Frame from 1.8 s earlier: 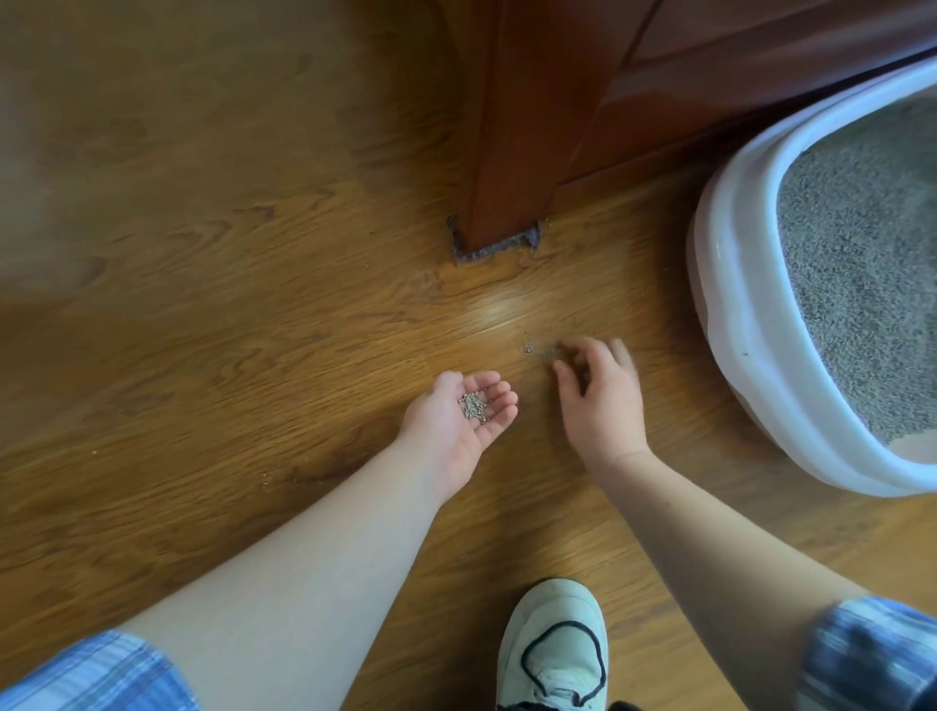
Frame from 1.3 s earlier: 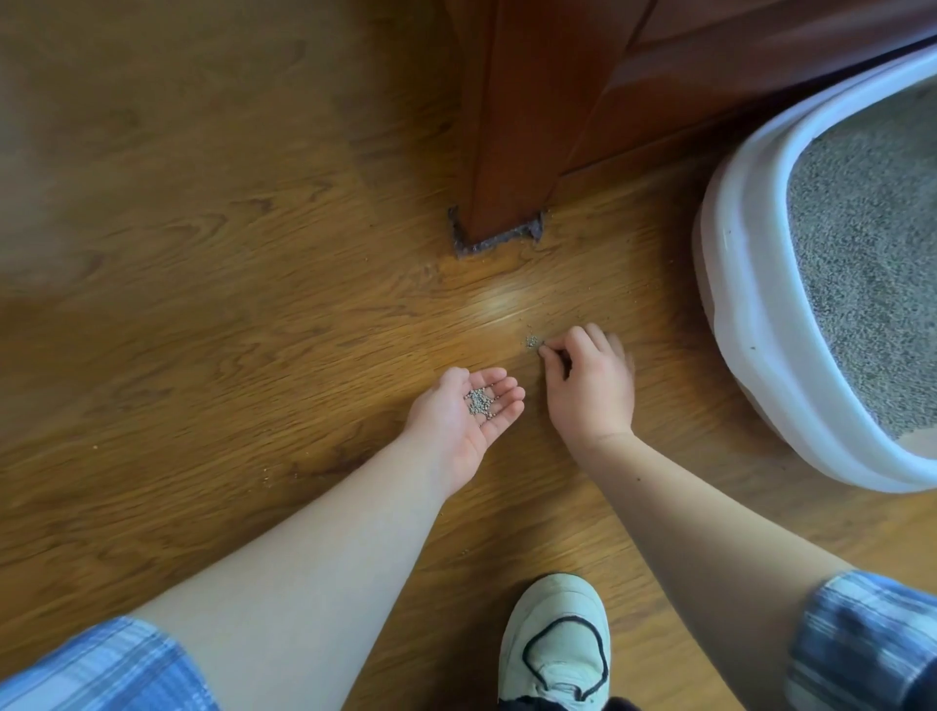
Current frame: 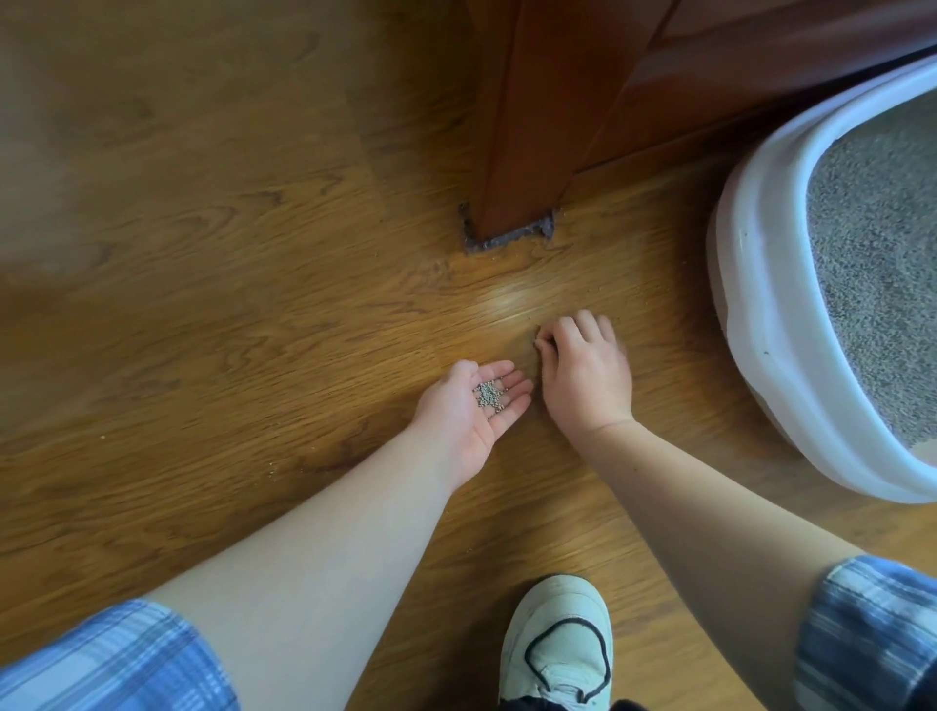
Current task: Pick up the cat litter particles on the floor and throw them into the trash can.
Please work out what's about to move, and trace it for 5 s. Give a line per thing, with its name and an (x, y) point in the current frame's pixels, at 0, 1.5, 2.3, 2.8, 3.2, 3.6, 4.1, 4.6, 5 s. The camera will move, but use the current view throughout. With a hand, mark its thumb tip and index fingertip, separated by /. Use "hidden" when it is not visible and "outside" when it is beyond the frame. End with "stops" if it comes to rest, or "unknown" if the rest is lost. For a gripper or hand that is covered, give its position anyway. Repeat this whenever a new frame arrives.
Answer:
handful of grey cat litter granules: (490, 394) (478, 407) (479, 413) (491, 406) (484, 403) (485, 401) (492, 407) (484, 401) (476, 408)
left hand: (476, 372)/(515, 373) (465, 381)/(502, 380) (466, 385)/(504, 389) (479, 380)/(517, 384) (472, 380)/(511, 379) (471, 377)/(513, 379) (480, 383)/(521, 391) (471, 374)/(511, 378) (468, 383)/(504, 386)
right hand: (549, 340)/(552, 346) (572, 313)/(544, 299) (576, 303)/(546, 347) (580, 371)/(608, 400) (547, 345)/(580, 371) (572, 349)/(579, 368) (506, 411)/(525, 437) (566, 329)/(579, 338) (567, 365)/(560, 317)

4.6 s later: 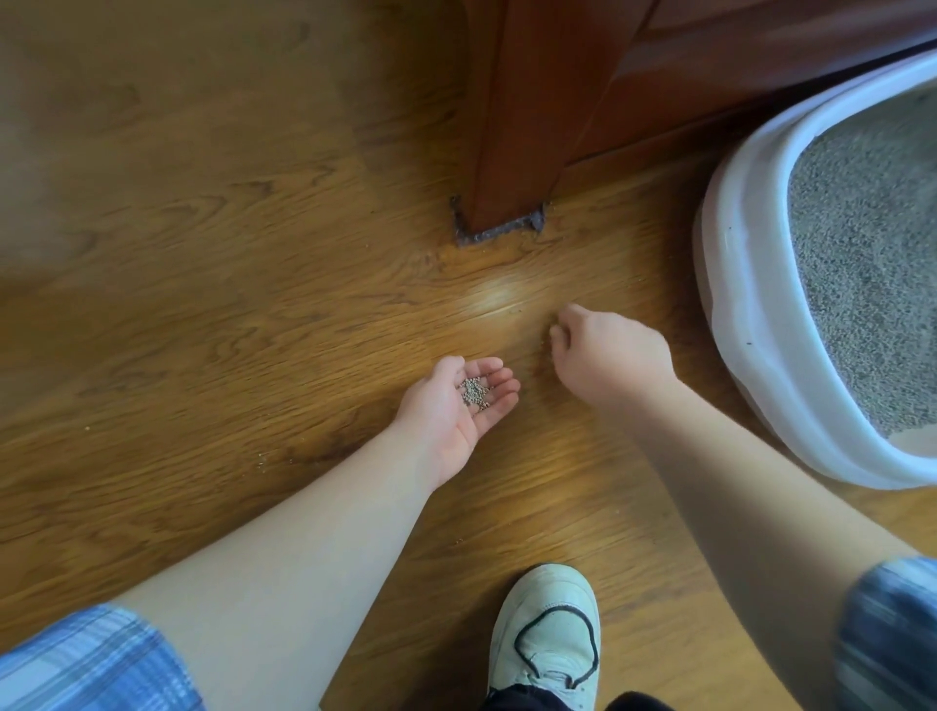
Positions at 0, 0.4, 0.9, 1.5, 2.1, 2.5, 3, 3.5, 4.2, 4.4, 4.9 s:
handful of grey cat litter granules: (474, 391) (466, 398) (482, 397) (487, 397) (476, 401) (451, 403) (469, 404) (473, 407) (493, 391) (500, 386) (510, 391)
left hand: (462, 364)/(501, 368) (459, 373)/(494, 376) (470, 373)/(508, 376) (474, 370)/(510, 378) (466, 373)/(503, 376) (441, 372)/(477, 377) (460, 373)/(497, 378) (463, 378)/(500, 381) (483, 365)/(521, 370) (491, 360)/(528, 364) (499, 364)/(535, 370)
right hand: (555, 320)/(568, 330) (557, 356)/(549, 309) (555, 335)/(560, 352) (503, 385)/(532, 414) (611, 372)/(563, 335) (502, 388)/(501, 330) (537, 417)/(531, 365) (575, 387)/(588, 342) (561, 350)/(564, 350) (564, 348)/(566, 352) (565, 373)/(548, 363)

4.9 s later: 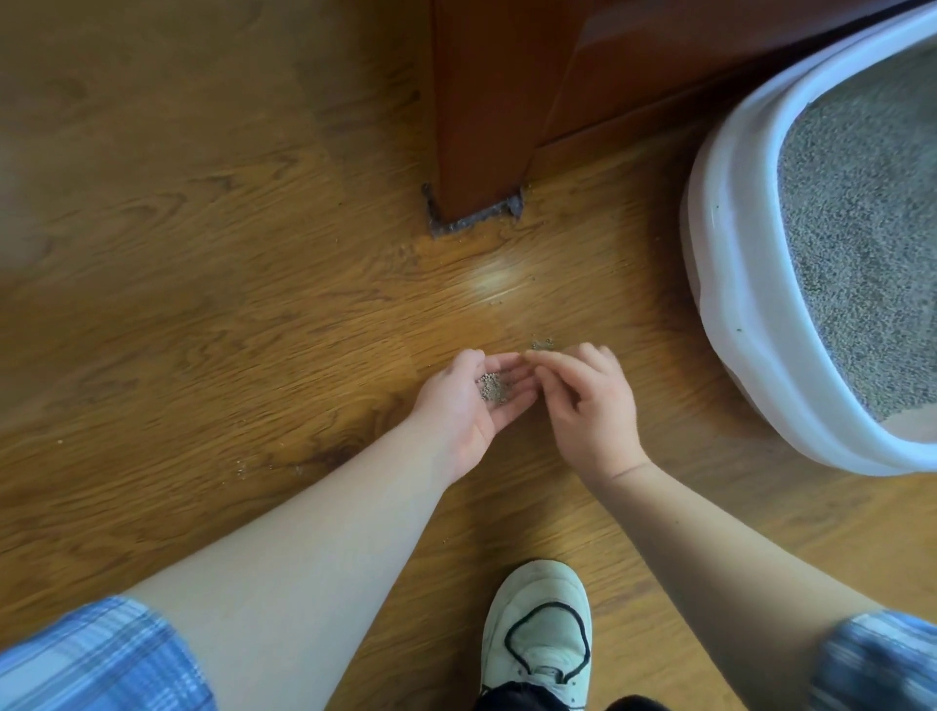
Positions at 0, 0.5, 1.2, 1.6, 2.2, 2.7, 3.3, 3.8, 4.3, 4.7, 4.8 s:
handful of grey cat litter granules: (492, 387) (491, 386) (486, 393) (486, 388) (488, 396) (483, 393) (477, 393) (485, 393) (484, 392) (476, 393) (472, 392)
left hand: (479, 359)/(517, 364) (483, 363)/(519, 364) (473, 367)/(512, 370) (475, 364)/(512, 365) (474, 369)/(512, 371) (470, 368)/(508, 370) (465, 370)/(504, 370) (476, 370)/(512, 369) (467, 363)/(507, 366) (464, 367)/(502, 369) (459, 367)/(498, 368)
right hand: (547, 366)/(531, 357) (552, 347)/(555, 352) (555, 352)/(549, 341) (543, 347)/(545, 350) (547, 368)/(535, 358) (551, 349)/(553, 358) (547, 344)/(549, 334) (535, 341)/(541, 348) (525, 357)/(521, 363) (516, 341)/(530, 328) (503, 338)/(529, 327)

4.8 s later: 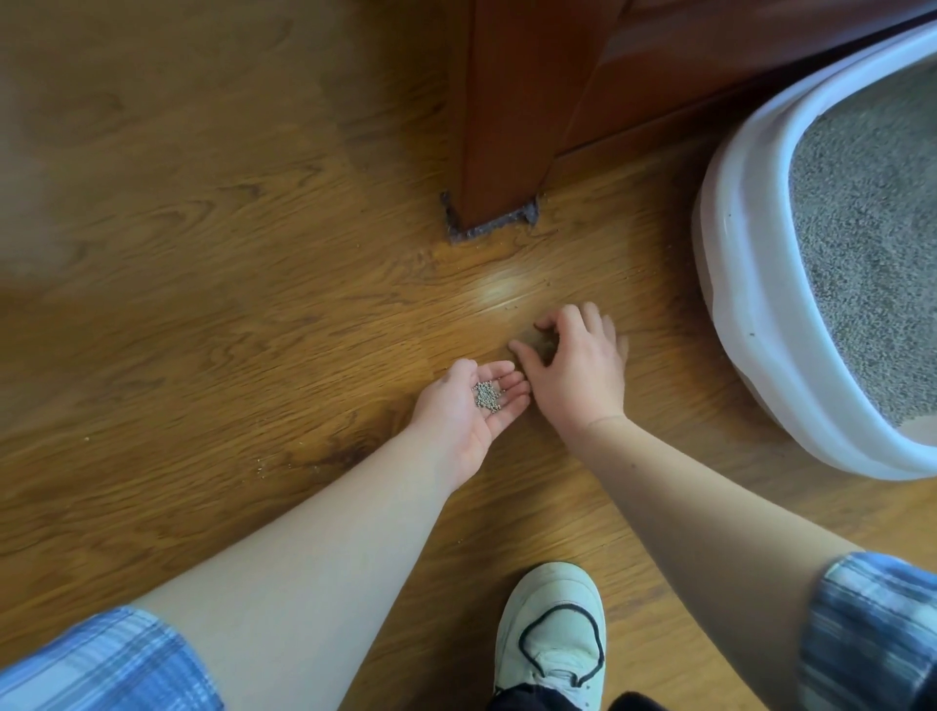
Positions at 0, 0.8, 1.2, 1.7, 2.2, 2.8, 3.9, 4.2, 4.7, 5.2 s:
handful of grey cat litter granules: (488, 394) (492, 390) (500, 395) (495, 393) (495, 389) (488, 396) (462, 392) (458, 397) (455, 397) (447, 399)
left hand: (475, 370)/(514, 371) (480, 367)/(517, 367) (486, 365)/(524, 368) (485, 371)/(520, 373) (484, 369)/(520, 369) (475, 372)/(511, 372) (448, 367)/(487, 367) (446, 372)/(483, 372) (446, 376)/(480, 373) (437, 375)/(472, 374)
right hand: (518, 342)/(543, 332) (550, 340)/(552, 344) (544, 356)/(539, 362) (562, 353)/(566, 340) (565, 349)/(562, 358) (549, 339)/(552, 345) (533, 331)/(522, 319) (521, 333)/(522, 325) (525, 307)/(530, 315) (509, 306)/(515, 313)

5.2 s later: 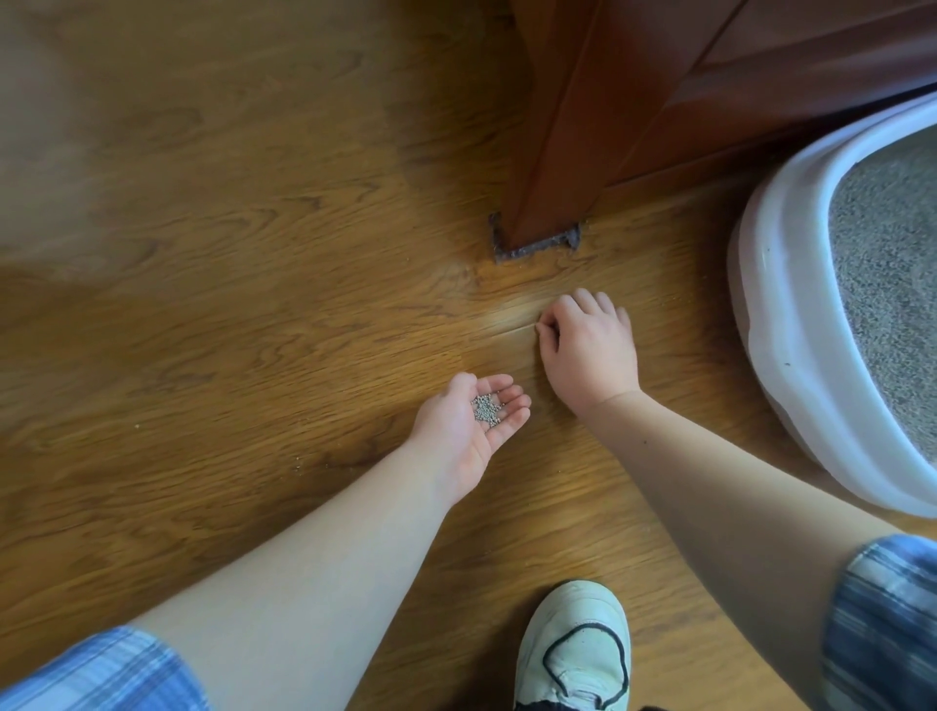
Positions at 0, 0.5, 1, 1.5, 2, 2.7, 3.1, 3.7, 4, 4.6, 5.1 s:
handful of grey cat litter granules: (488, 409) (499, 403) (501, 405) (522, 408) (523, 413) (530, 411) (534, 410) (522, 408) (508, 406) (501, 408) (529, 419)
left hand: (478, 386)/(513, 386) (480, 376)/(519, 377) (491, 383)/(526, 383) (505, 380)/(542, 385) (513, 390)/(549, 391) (521, 387)/(555, 390) (525, 386)/(559, 389) (511, 385)/(546, 389) (497, 374)/(533, 377) (488, 385)/(523, 387) (517, 388)/(552, 393)
right hand: (548, 324)/(554, 331) (523, 385)/(516, 387) (589, 304)/(590, 309) (548, 390)/(534, 386) (589, 373)/(599, 365) (602, 384)/(613, 371) (601, 371)/(607, 380) (585, 359)/(592, 368) (522, 393)/(511, 391) (575, 364)/(578, 365) (557, 403)/(540, 405)

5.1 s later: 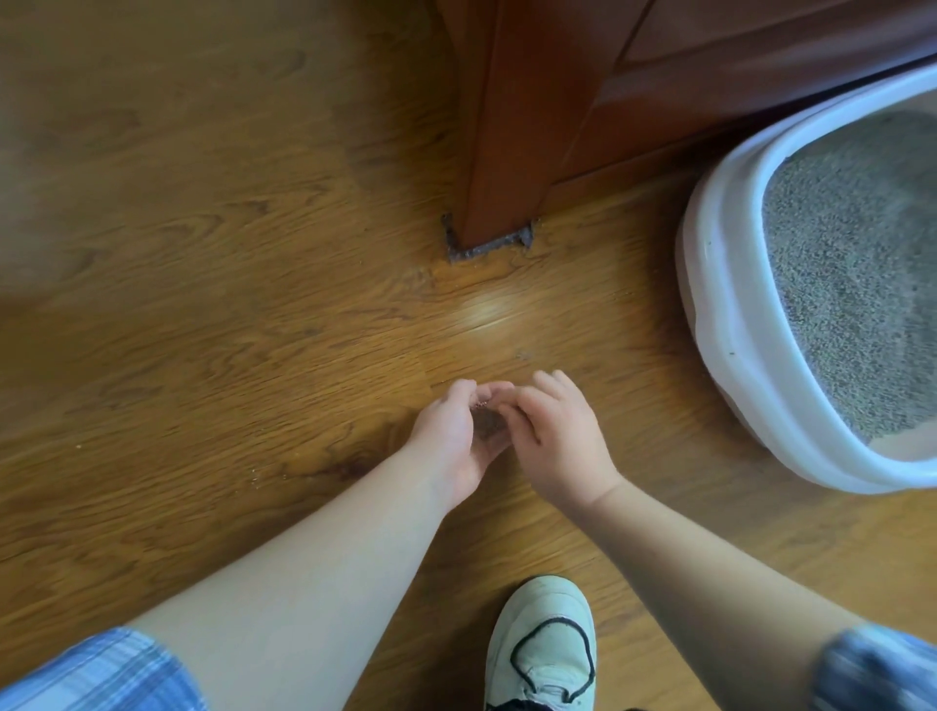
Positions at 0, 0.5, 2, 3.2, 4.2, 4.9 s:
right hand: (512, 401)/(496, 405) (566, 374)/(569, 372) unknown

